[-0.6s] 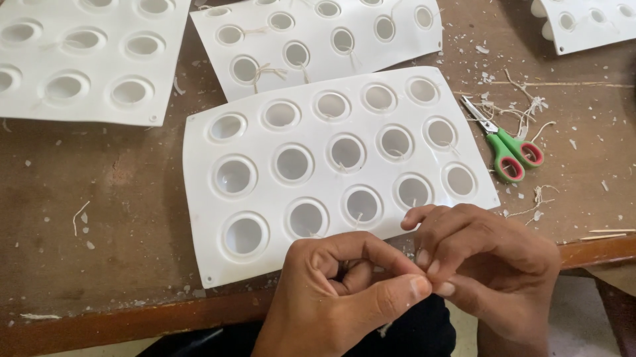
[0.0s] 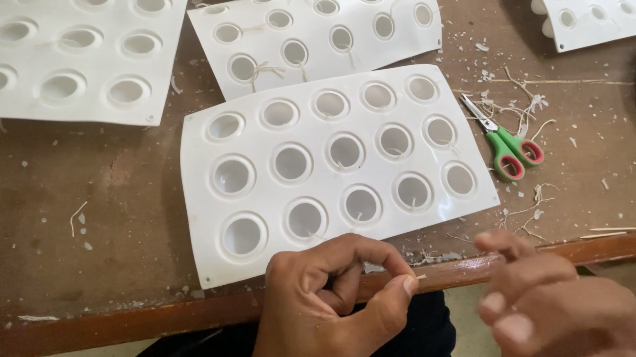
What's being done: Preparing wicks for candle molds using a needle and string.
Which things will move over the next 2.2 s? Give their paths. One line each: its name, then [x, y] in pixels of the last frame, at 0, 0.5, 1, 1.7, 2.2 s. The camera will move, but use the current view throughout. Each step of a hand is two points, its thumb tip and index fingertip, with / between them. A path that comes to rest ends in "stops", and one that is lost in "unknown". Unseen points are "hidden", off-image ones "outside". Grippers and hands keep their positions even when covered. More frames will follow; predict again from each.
white wick string: [420, 277] [427, 290] [429, 295] [412, 302] [399, 308]
left hand: [401, 291]/[396, 279] [409, 300]/[399, 285] [407, 304]/[400, 288] [417, 302]/[408, 286] [419, 299]/[414, 285]

